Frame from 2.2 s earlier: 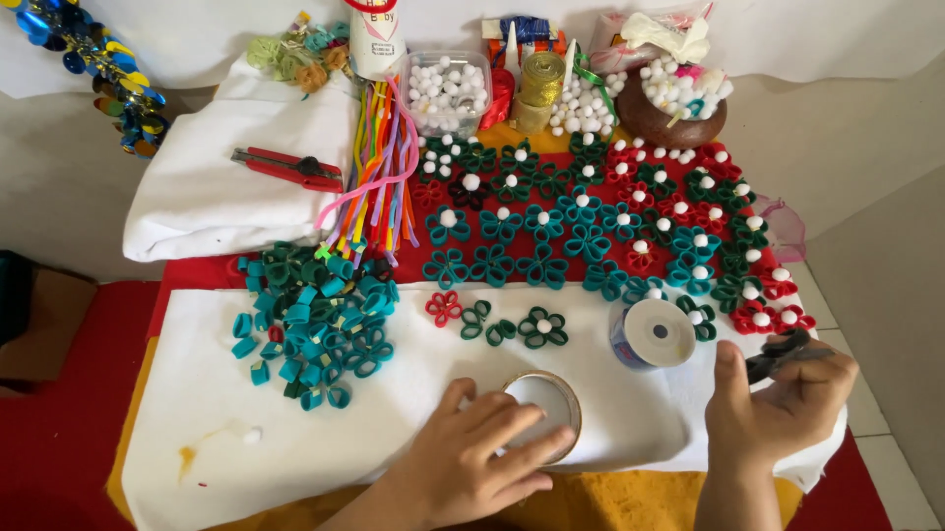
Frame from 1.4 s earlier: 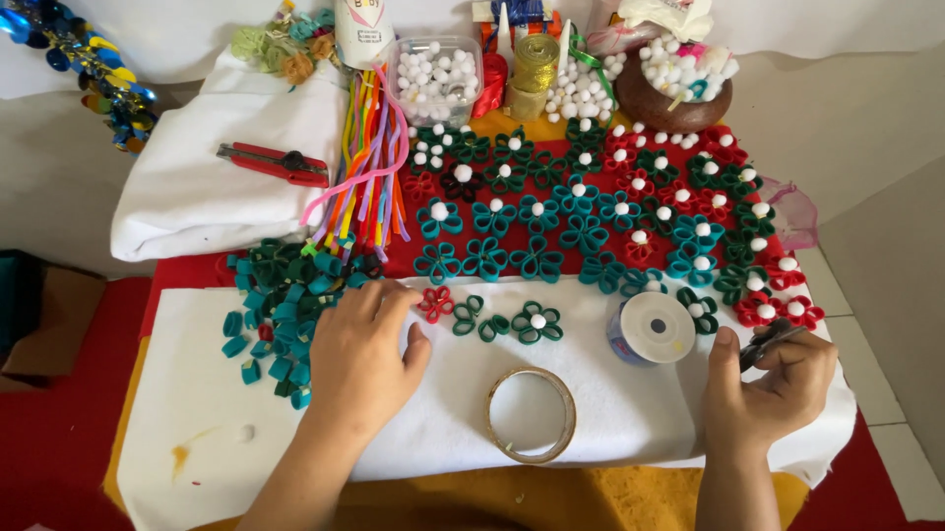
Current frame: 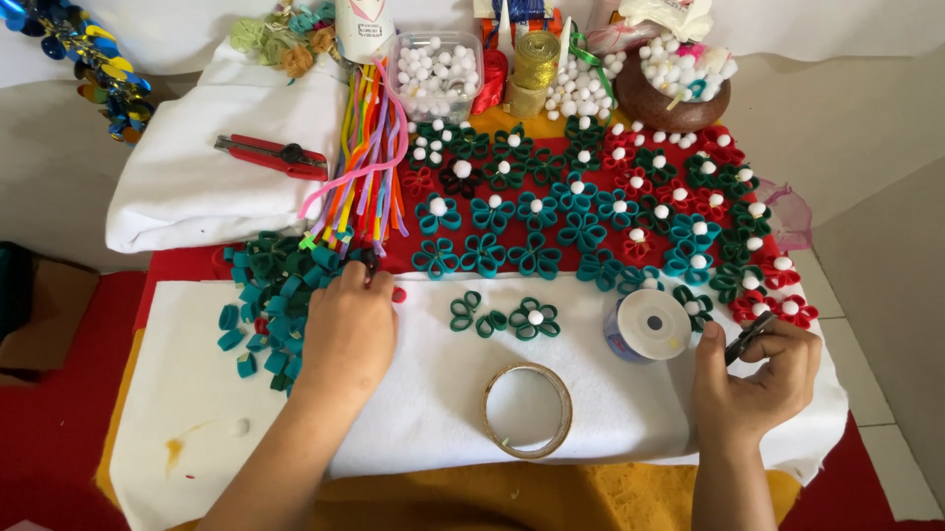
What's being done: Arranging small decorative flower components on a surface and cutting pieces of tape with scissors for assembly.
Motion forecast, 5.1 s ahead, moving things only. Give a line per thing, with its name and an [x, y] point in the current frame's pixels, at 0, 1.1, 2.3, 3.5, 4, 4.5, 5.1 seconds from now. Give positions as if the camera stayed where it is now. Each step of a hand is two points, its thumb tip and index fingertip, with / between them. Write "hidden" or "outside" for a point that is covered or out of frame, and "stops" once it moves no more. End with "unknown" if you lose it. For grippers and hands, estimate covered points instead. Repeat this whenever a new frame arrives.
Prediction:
roll of yellow tape: [529, 412] [529, 412] [529, 412] [529, 412] [529, 412] [527, 410] [524, 383]
black-handled scissors: [750, 336] [748, 339] [744, 340] [744, 339] [743, 340] [639, 400] [571, 374]
dark green felt flower without a center: [464, 311] [472, 304] [403, 309] [400, 318] stops
small dark green felt petal piece: [490, 323] [498, 320] hidden [415, 326] stops
dark green felt flower with white pompom: [534, 319] [534, 319] [534, 319] [538, 308] [527, 303] [514, 298] [514, 298]
left hand: [386, 301]/[387, 293] [503, 337]/[489, 292] [426, 327]/[431, 299] [503, 335]/[548, 320] [489, 312]/[529, 297] [549, 456]/[517, 396] [512, 426]/[483, 395]
right hand: [716, 320]/[746, 360] [715, 322]/[745, 363] [711, 322]/[743, 363] [709, 321]/[742, 361] [709, 322]/[742, 360] [606, 420]/[663, 414] [573, 410]/[580, 394]

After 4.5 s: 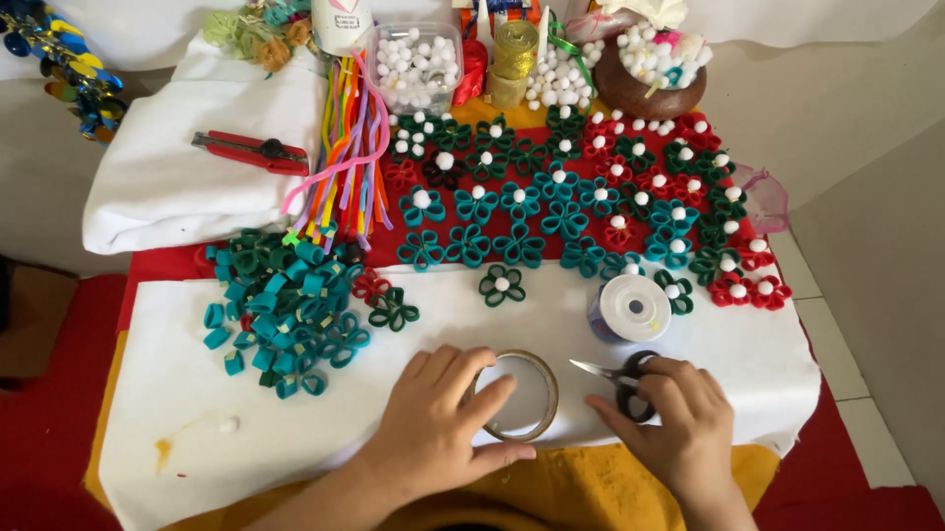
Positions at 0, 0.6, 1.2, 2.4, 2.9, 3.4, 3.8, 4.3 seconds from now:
roll of yellow tape: [515, 395] [512, 369] [494, 362] [491, 374] [492, 371] [481, 386] [472, 387] [465, 383]
black-handled scissors: [623, 381] [555, 357] stops
left hand: [536, 437]/[504, 380] [500, 410]/[471, 381] [488, 415]/[461, 398] [487, 424]/[445, 411] [491, 416]/[447, 405] [493, 427]/[435, 411] [474, 423]/[440, 413] [458, 408]/[433, 405]
right hand: [592, 401]/[647, 394] [559, 393]/[566, 376] [525, 383]/[531, 368] [525, 386]/[527, 382] [537, 377]/[535, 368] [532, 384]/[531, 388] [540, 376]/[537, 376] outside/[466, 517]

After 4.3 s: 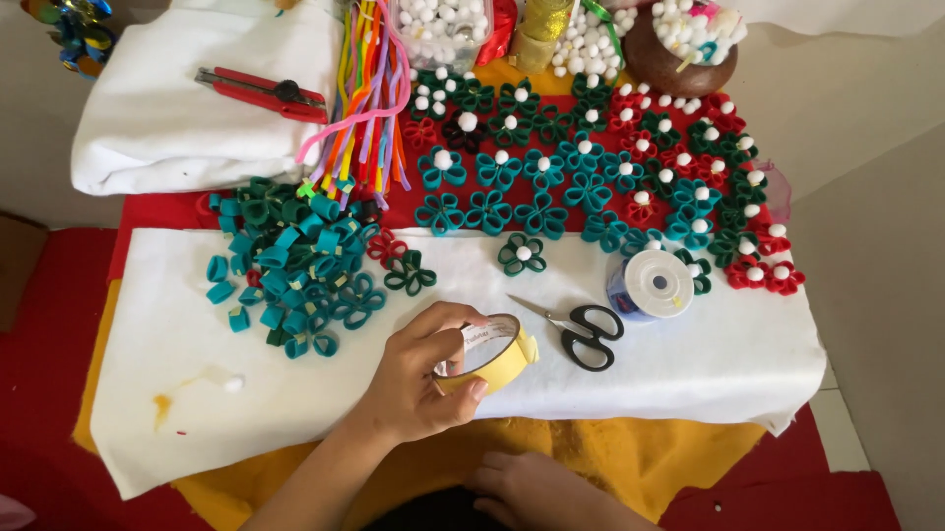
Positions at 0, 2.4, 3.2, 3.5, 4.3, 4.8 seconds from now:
roll of yellow tape: [481, 357] [495, 361] [495, 361] [499, 346] [497, 368] [497, 374]
black-handled scissors: [573, 329] [573, 329] [579, 342] [612, 378] [609, 352] [591, 345]
left hand: [480, 381]/[449, 377] [446, 468]/[481, 449] [525, 412]/[484, 341] [520, 377]/[511, 293] [517, 421]/[503, 316] [522, 443]/[511, 322]

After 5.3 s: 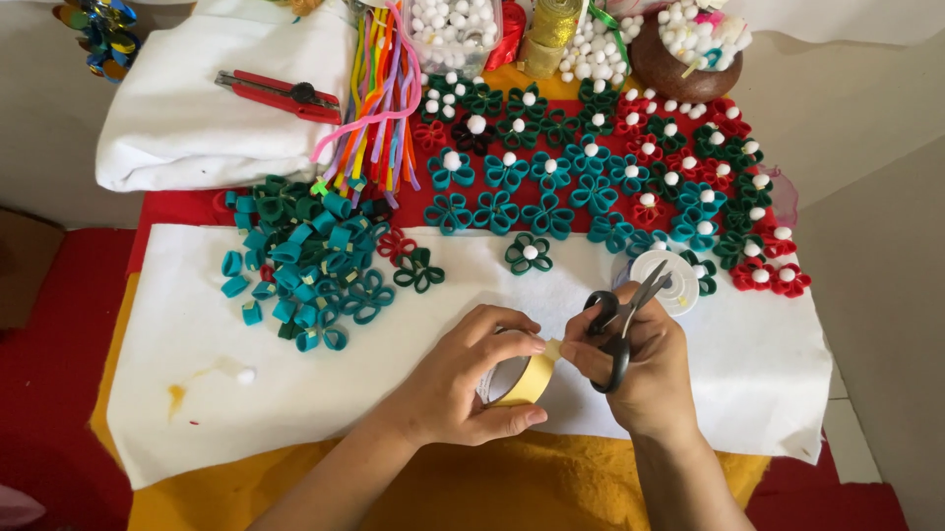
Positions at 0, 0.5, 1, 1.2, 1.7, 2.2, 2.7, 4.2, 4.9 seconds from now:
black-handled scissors: [619, 324] [621, 338] [639, 420] [627, 442] [608, 427] [608, 424] [601, 416] [592, 411] [598, 409]
left hand: [543, 419]/[540, 346] [540, 422]/[537, 331] [533, 429]/[524, 323] [536, 424]/[527, 325] [534, 424]/[529, 329] [536, 423]/[533, 330] [541, 422]/[546, 356] stops
right hand: [562, 350]/[596, 320] [566, 362]/[594, 330] [648, 441]/[617, 423] [651, 478]/[604, 462] [614, 466]/[592, 449] [599, 458]/[605, 445] [587, 451]/[598, 438] [576, 449]/[584, 438] [593, 443]/[591, 437]

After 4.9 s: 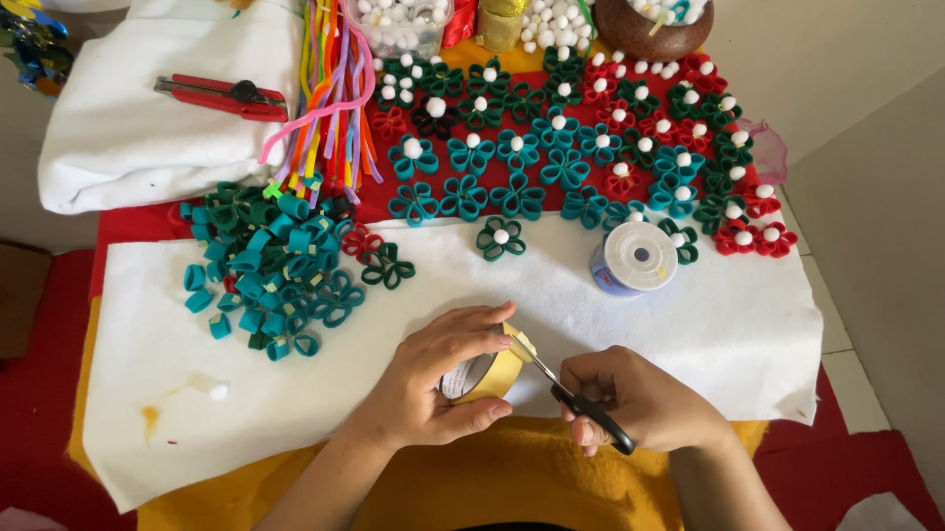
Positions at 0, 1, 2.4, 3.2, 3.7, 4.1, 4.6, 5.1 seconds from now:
roll of yellow tape: [481, 366] [479, 367] [407, 358] stops
black-handled scissors: [570, 398] [571, 393] [543, 348] [512, 335] stops
small strip of yellow tape: hidden [518, 350] [481, 336] [517, 365] [656, 280] [644, 282] [650, 295] [650, 295]
left hand: [510, 409]/[508, 344] [510, 408]/[509, 342] [472, 333]/[461, 296] [500, 364]/[460, 312] [471, 369]/[437, 326] [473, 391]/[451, 346] [429, 359]/[446, 352] [469, 420]/[520, 387]
right hand: [568, 434]/[572, 425] [564, 435]/[579, 424] [559, 363]/[573, 343] [534, 364]/[531, 363] [678, 291]/[672, 283] [658, 302]/[646, 288] [595, 356]/[603, 364] [524, 395]/[511, 368]

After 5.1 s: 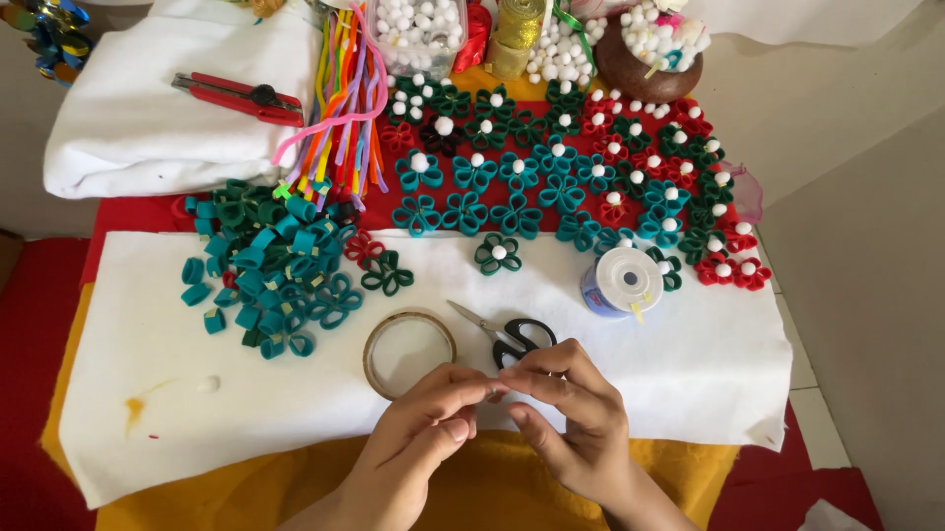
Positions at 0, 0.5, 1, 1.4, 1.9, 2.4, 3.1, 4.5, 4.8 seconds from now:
roll of yellow tape: [411, 355] [411, 355] [411, 355] [440, 358] [466, 365] [497, 373] stops
black-handled scissors: [508, 338] [508, 338] [508, 338] [507, 340] [544, 319] [587, 333] [563, 326] [564, 310] [565, 309]
left hand: [463, 420]/[512, 392] [442, 378]/[430, 300] [465, 383]/[449, 323] [461, 371]/[448, 319] [465, 376]/[452, 326] [512, 390]/[486, 328] [521, 395]/[490, 328] [511, 402]/[507, 345] [511, 403]/[508, 339]
right hand: [516, 400]/[506, 372] [531, 378]/[522, 372] [596, 364]/[581, 354] [512, 361]/[525, 333] [552, 349]/[564, 322] [550, 360]/[583, 326] [519, 351]/[563, 309] [524, 335]/[573, 292] [525, 334]/[572, 290]

